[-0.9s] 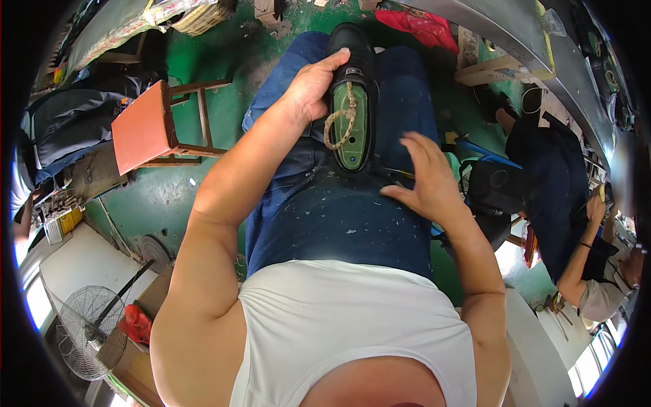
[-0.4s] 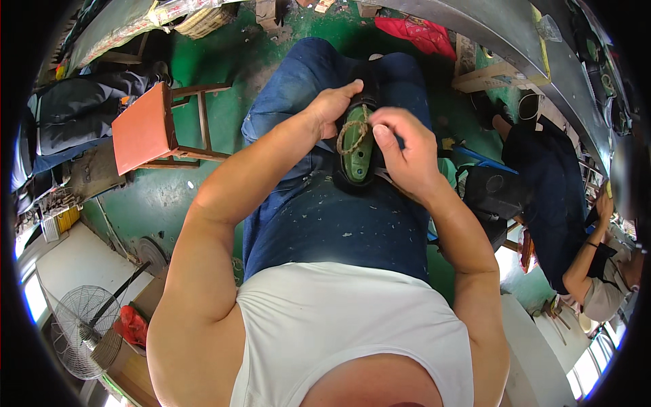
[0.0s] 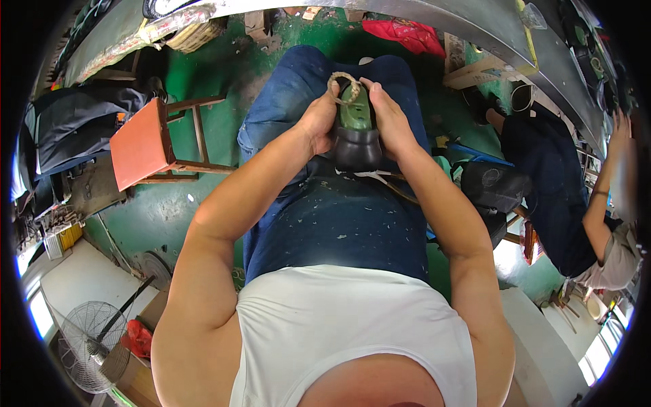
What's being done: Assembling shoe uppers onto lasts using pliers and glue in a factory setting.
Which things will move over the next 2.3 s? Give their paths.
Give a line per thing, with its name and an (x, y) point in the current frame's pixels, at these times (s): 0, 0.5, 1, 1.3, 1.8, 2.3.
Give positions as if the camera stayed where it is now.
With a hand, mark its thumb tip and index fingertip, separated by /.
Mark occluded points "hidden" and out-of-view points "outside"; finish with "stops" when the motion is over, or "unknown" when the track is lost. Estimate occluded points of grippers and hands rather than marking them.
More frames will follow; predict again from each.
black shoe on green last with rope loop: (356, 122) (361, 107) (354, 120) (360, 121) (361, 121) (361, 113)
left hand: (335, 82)/(359, 95) (333, 68)/(335, 73) (343, 88)/(355, 96) (348, 87)/(359, 99) (361, 84)/(368, 98) (365, 91)/(352, 87)
right hand: (374, 84)/(359, 82) (387, 63)/(359, 66) (370, 87)/(348, 99) (379, 90)/(359, 99) (378, 88)/(360, 102) (375, 86)/(362, 95)

